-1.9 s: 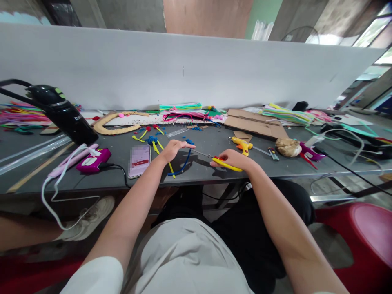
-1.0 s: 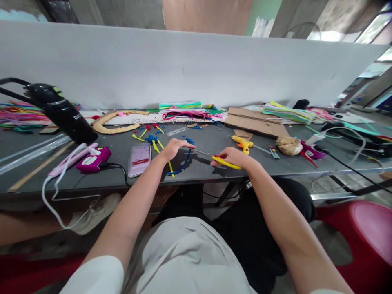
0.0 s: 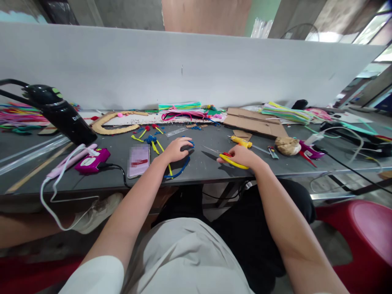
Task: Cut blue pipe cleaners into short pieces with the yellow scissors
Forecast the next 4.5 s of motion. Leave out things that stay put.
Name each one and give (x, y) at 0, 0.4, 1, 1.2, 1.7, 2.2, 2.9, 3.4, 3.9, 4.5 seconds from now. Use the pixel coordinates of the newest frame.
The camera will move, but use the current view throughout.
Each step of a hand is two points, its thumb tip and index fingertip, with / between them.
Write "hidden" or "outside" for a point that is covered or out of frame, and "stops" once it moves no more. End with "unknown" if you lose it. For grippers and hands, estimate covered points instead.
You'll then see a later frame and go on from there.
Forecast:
yellow and red scissors: (225, 158) (225, 158) (226, 158) (226, 158) (226, 158) (222, 159) (218, 161) (217, 160) (215, 160) (227, 157)
blue pipe cleaner: (183, 169) (178, 173) (177, 170) (178, 162) (174, 156) (181, 157) (185, 160) (185, 162) (182, 164) (179, 165)
left hand: (187, 152)/(193, 148) (192, 162)/(186, 158) (186, 155)/(187, 152) (186, 149)/(185, 146) (182, 144)/(182, 142) (181, 146)/(187, 141) (185, 146)/(195, 147) (186, 149)/(195, 149) (187, 149)/(195, 150) (186, 153)/(193, 153)
right hand: (218, 162)/(232, 164) (219, 162)/(234, 164) (219, 162)/(232, 165) (219, 162)/(232, 165) (219, 162)/(233, 165) (215, 163)/(229, 164) (211, 166)/(224, 167) (211, 166)/(224, 167) (209, 166)/(223, 167) (221, 161)/(234, 164)

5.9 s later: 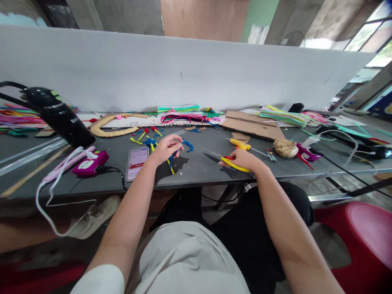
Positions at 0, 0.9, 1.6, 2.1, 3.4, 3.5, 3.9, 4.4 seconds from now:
yellow and red scissors: (226, 160) (221, 162) (219, 163) (219, 163) (216, 159) (218, 158) (226, 155) (226, 158)
blue pipe cleaner: (172, 159) (190, 162) (193, 168) (193, 169) (187, 165) (185, 162) (185, 166) (185, 159)
left hand: (183, 145)/(182, 143) (183, 142)/(191, 143) (188, 146)/(195, 149) (189, 147)/(196, 151) (190, 152)/(191, 147) (187, 152)/(189, 146) (183, 154)/(194, 150) (188, 147)/(185, 144)
right hand: (219, 165)/(233, 167) (215, 169)/(228, 169) (213, 169)/(225, 169) (213, 169)/(225, 169) (210, 162)/(225, 163) (213, 162)/(228, 162) (221, 158)/(235, 159) unknown

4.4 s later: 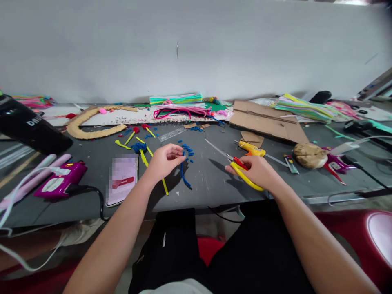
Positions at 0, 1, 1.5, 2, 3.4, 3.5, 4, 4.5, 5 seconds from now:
yellow and red scissors: (236, 172) (236, 181) (234, 180) (234, 181) (239, 180) (239, 180) (237, 182) stops
left hand: (186, 158)/(183, 152) (200, 165)/(204, 155) (202, 167)/(206, 158) (201, 169)/(206, 159) (194, 162)/(190, 156) (195, 162)/(192, 159) (196, 163)/(199, 153) (197, 168)/(203, 156) (196, 168)/(202, 157)

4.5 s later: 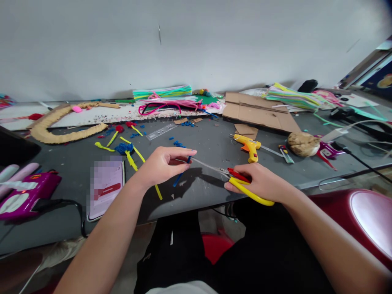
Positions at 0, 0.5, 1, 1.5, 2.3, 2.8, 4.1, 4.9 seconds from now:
yellow and red scissors: (233, 177) (233, 177) (231, 177) (230, 177) (233, 173) (234, 173) (229, 173) (226, 173)
blue pipe cleaner: (180, 175) (180, 175) (181, 176) (180, 176) (175, 165) (175, 160) (180, 154) (182, 157)
left hand: (192, 167)/(197, 153) (191, 167)/(196, 154) (194, 169)/(199, 157) (193, 170)/(199, 158) (185, 164)/(189, 152) (176, 165)/(188, 155) (185, 159)/(188, 150) (189, 164)/(194, 154)
right hand: (226, 187)/(243, 186) (227, 188)/(244, 186) (224, 187)/(241, 186) (224, 187)/(242, 186) (227, 182)/(245, 182) (228, 181)/(245, 182) (222, 181)/(242, 180) (219, 182)/(237, 182)

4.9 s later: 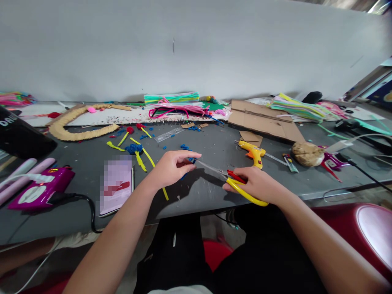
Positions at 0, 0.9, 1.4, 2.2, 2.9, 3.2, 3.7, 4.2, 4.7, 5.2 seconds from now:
left hand: (197, 167)/(201, 157) (191, 167)/(196, 158) (182, 164)/(194, 160) (195, 162)/(196, 154) (197, 168)/(201, 157) (198, 169)/(202, 157) (198, 169)/(202, 158) (193, 168)/(198, 157) (183, 166)/(196, 163) (193, 161)/(190, 159)
right hand: (225, 187)/(241, 188) (225, 183)/(243, 187) (229, 180)/(247, 184) (228, 183)/(247, 185) (226, 186)/(243, 187) (225, 187)/(241, 188) (225, 187)/(241, 189) (225, 185)/(244, 189) (231, 181)/(250, 185) (230, 183)/(250, 187)

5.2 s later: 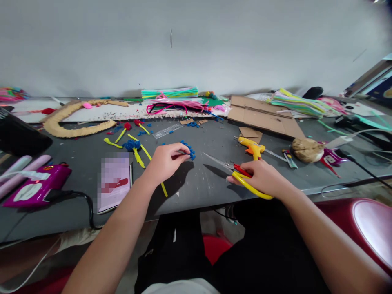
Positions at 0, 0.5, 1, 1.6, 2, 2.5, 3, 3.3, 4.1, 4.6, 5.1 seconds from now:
yellow and red scissors: (237, 172) (234, 177) (232, 176) (231, 176) (230, 177) (238, 171) (238, 171) (237, 174) (235, 175) (233, 176) (231, 176)
blue pipe cleaner: (185, 153) (189, 155) (190, 156) (190, 157) (190, 158) (185, 160) (184, 156) (186, 153) (190, 153) (191, 155) (192, 157)
left hand: (192, 157)/(189, 155) (196, 161)/(197, 153) (198, 163)/(200, 155) (198, 164)/(201, 156) (199, 166)/(200, 157) (188, 164)/(195, 158) (186, 161)/(191, 153) (193, 157)/(185, 155) (194, 158)/(198, 148) (193, 160)/(200, 151) (194, 161)/(202, 153)
right hand: (230, 179)/(249, 183) (227, 185)/(245, 184) (225, 185)/(244, 185) (224, 184)/(240, 186) (223, 184)/(241, 187) (231, 177)/(249, 181) (232, 178)/(250, 182) (230, 181)/(249, 183) (228, 183)/(247, 183) (227, 183)/(246, 183) (225, 184)/(243, 183)

